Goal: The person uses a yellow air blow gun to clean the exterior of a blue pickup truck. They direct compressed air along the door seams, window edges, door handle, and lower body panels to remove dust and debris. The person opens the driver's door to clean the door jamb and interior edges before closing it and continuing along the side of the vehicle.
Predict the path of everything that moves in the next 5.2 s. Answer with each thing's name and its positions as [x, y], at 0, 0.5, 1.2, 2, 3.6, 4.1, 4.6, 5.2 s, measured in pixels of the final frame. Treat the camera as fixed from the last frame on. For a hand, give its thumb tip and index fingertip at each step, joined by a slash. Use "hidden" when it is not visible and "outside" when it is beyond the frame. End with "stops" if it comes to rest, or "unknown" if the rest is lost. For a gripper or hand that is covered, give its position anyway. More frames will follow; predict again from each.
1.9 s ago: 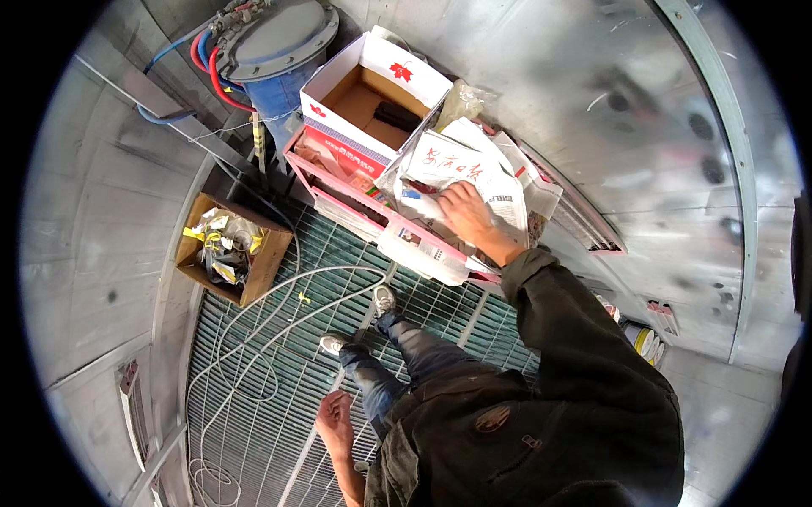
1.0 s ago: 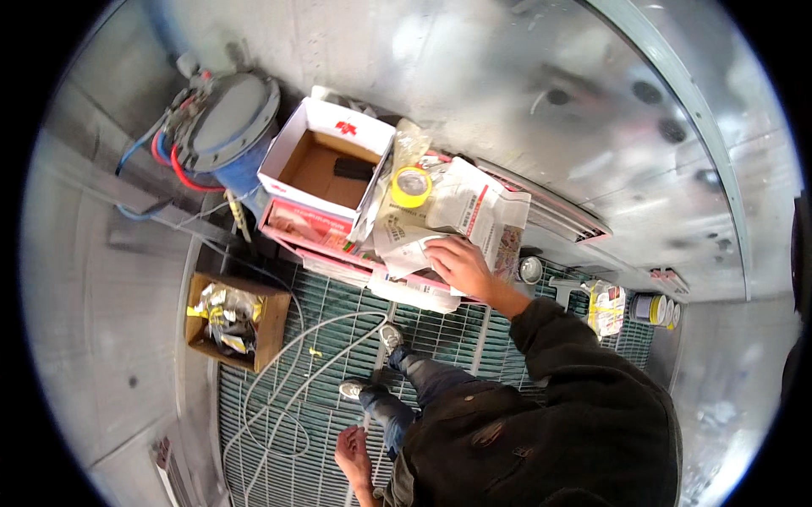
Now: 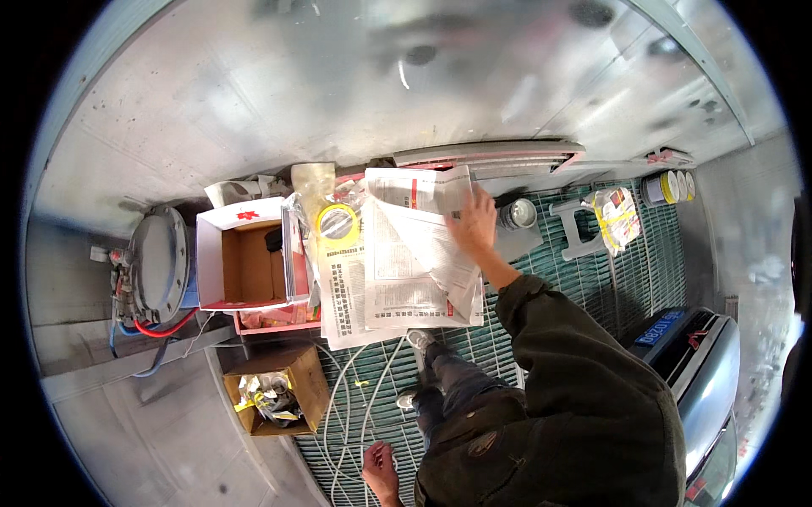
yellow air blow gun: hidden [435, 194] [454, 201] [475, 209] [330, 483] outside outside outside
long gray air hose: [368, 406] [368, 406] [368, 406] [368, 406] outside outside outside outside
loose newspaper sheets: [416, 247] [392, 257] [388, 289] [388, 289] hidden hidden hidden hidden
left hand: [384, 449]/[382, 446] [386, 444]/[382, 440] [419, 465]/[413, 462] [411, 486]/[412, 483] outside outside outside outside
right hand: [449, 211]/[465, 190] [391, 280]/[393, 260] [471, 166]/[475, 163] [461, 238]/[474, 242] [340, 489]/[341, 486] outside outside outside

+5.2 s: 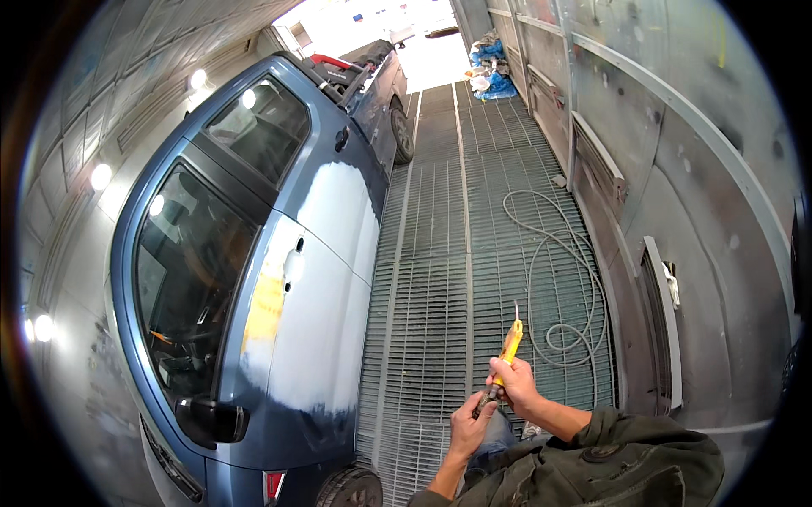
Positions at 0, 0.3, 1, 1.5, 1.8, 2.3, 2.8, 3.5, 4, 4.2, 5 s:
yellow air blow gun: [511, 343] [506, 276] [462, 177] [466, 126] [445, 120] [410, 113] [386, 146] [355, 114] [346, 127] [340, 121] [339, 140]
long gray air hose: [480, 407] [476, 338] [434, 221] [438, 155] [418, 133] [392, 138] [410, 156] [428, 164] [449, 178] [447, 179] [454, 191]
left hand: [495, 402]/[487, 390] [489, 327]/[482, 321] [443, 211]/[441, 212] [445, 140]/[443, 148] [424, 119]/[421, 123] [398, 126]/[397, 131] [408, 148]/[403, 154] [429, 183]/[426, 183] [457, 206]/[454, 207] [451, 210]/[448, 209] [446, 214]/[444, 214]
right hand: [495, 358]/[494, 373] [482, 295]/[484, 303] [471, 174]/[468, 170] [470, 123]/[463, 130] [447, 116]/[445, 125] [411, 112]/[413, 113] [383, 144]/[384, 149] [355, 114]/[360, 118] [349, 128]/[351, 128] [345, 123]/[346, 123] [343, 140]/[344, 139]

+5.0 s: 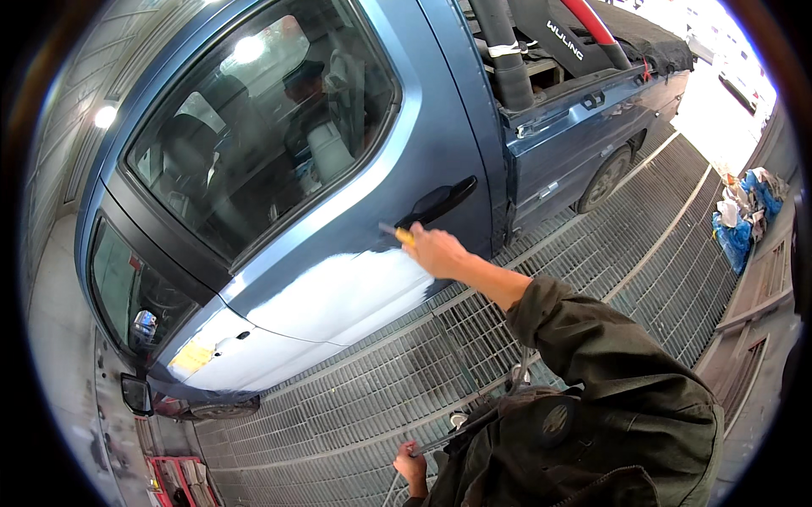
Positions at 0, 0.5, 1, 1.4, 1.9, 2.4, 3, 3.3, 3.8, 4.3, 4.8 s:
yellow air blow gun: [405, 237] [366, 210] [416, 112] [375, 25] outside [456, 2] [415, 168] [362, 206] [263, 278] [238, 289] [232, 299]
long gray air hose: [482, 420] [490, 401] [498, 350] [489, 319] [501, 298] [532, 275] [552, 342] [520, 374] [427, 428] [409, 432] [408, 433]
left hand: [414, 446]/[414, 445] [427, 439]/[425, 438] [430, 421]/[428, 421] [442, 406]/[432, 396] [457, 388]/[447, 377] [452, 389]/[447, 375] [445, 414]/[439, 414] [426, 427]/[418, 425] [356, 447]/[351, 445] [342, 449]/[336, 449] [341, 448]/[335, 447]
right hand: [405, 247]/[419, 238] [369, 220]/[383, 211] [424, 125]/[437, 115] [391, 40]/[403, 29] [364, 4]/outside [454, 3]/[466, 6] [419, 178]/[426, 168] [363, 216]/[373, 203] [267, 288]/[277, 273] [242, 305]/[250, 292] [235, 307]/[243, 294]

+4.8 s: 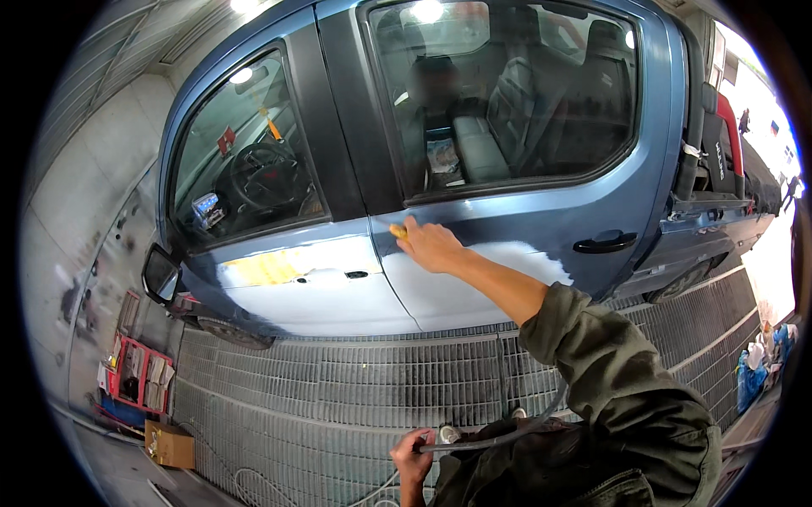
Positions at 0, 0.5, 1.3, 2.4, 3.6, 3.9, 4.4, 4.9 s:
yellow air blow gun: [398, 231] [389, 264] [423, 284] [486, 237] [416, 198] [417, 192] [400, 123] [388, 61]
long gray air hose: [518, 435] [510, 441] [481, 456] [495, 458] [497, 440] [503, 435] [517, 414] [506, 369]
left hand: [430, 435]/[425, 431] [433, 440]/[427, 436] [436, 440]/[430, 434] [447, 430]/[444, 426] [435, 438]/[429, 434] [433, 428]/[429, 425] [426, 421]/[422, 415] [400, 412]/[395, 408]
right hand: [400, 240]/[413, 231] [399, 266]/[406, 254] [427, 288]/[437, 281] [479, 249]/[489, 249] [418, 218]/[432, 208] [420, 206]/[434, 195] [397, 129]/[417, 119] [371, 78]/[396, 74]

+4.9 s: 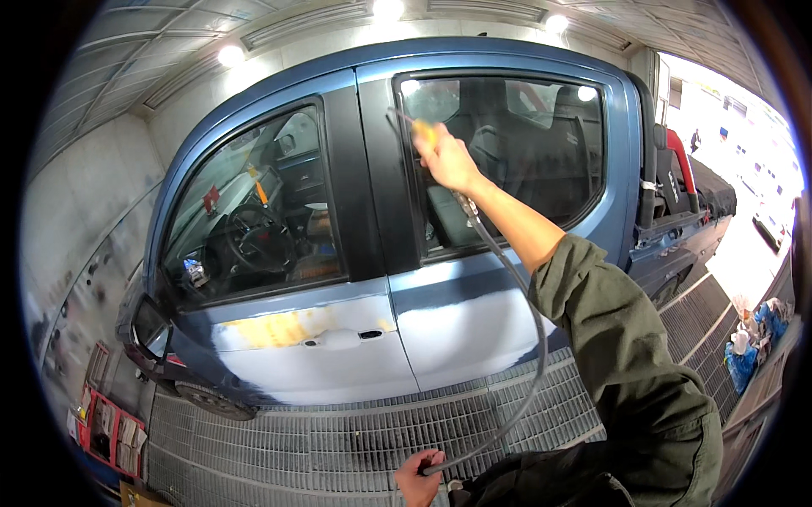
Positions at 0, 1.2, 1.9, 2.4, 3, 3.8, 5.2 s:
yellow air blow gun: [424, 132] [456, 304] [441, 327] [447, 337] [465, 289] [503, 296] [477, 341]
long gray air hose: [533, 393] [504, 471] outside outside [434, 500] [474, 485] [523, 459]
left hand: [440, 454]/[434, 451] [423, 445]/[418, 446] [356, 461]/[355, 461] [356, 461]/[353, 459] [371, 459]/[371, 457] [406, 444]/[403, 441] [492, 441]/[489, 437]
right hand: [412, 146]/[426, 144] [451, 309]/[452, 308] [438, 319]/[444, 319] [430, 348]/[441, 346] [456, 303]/[470, 300] [499, 307]/[510, 301] [485, 347]/[488, 337]

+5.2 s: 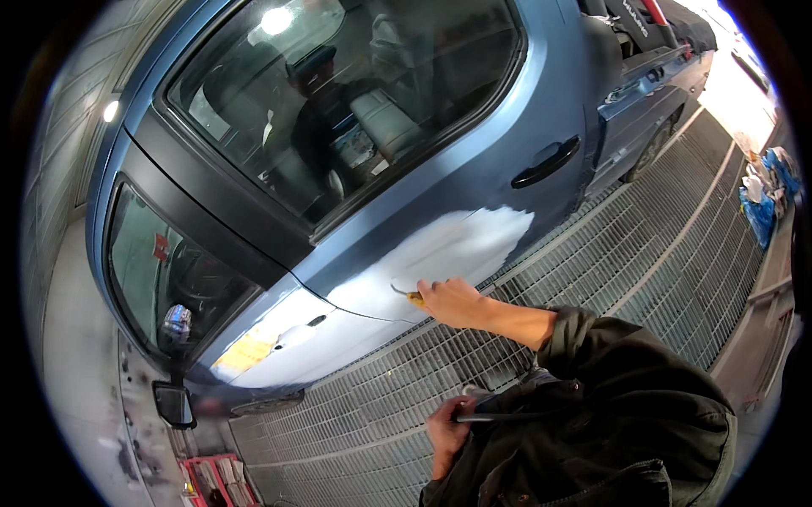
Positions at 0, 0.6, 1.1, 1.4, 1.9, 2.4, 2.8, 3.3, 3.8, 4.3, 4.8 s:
yellow air blow gun: [416, 298] [458, 196] [541, 123] [568, 106] [578, 134] [565, 160] [567, 85] outside [597, 113] [583, 157] [572, 137]
long gray air hose: [507, 417] [515, 404] [541, 379] [553, 364] [567, 358] [602, 350] [605, 312] [560, 247] [587, 322] [589, 363] [594, 371]
left hand: [469, 403]/[465, 400] [469, 389]/[463, 385] [464, 367]/[457, 364] [468, 357]/[463, 355] [483, 346]/[481, 343] [493, 344]/[496, 335] [502, 343]/[509, 330] [510, 336]/[497, 337] [469, 372]/[465, 371] [493, 372]/[486, 372] [493, 400]/[487, 400]
right hand: [429, 301]/[429, 287] [463, 212]/[477, 198] [540, 134]/[555, 129] [558, 123]/[574, 119] [579, 139]/[585, 138] [566, 159]/[572, 155] [566, 97]/[576, 88] outside [599, 120]/[597, 107] [580, 163]/[591, 160] [570, 151]/[580, 158]

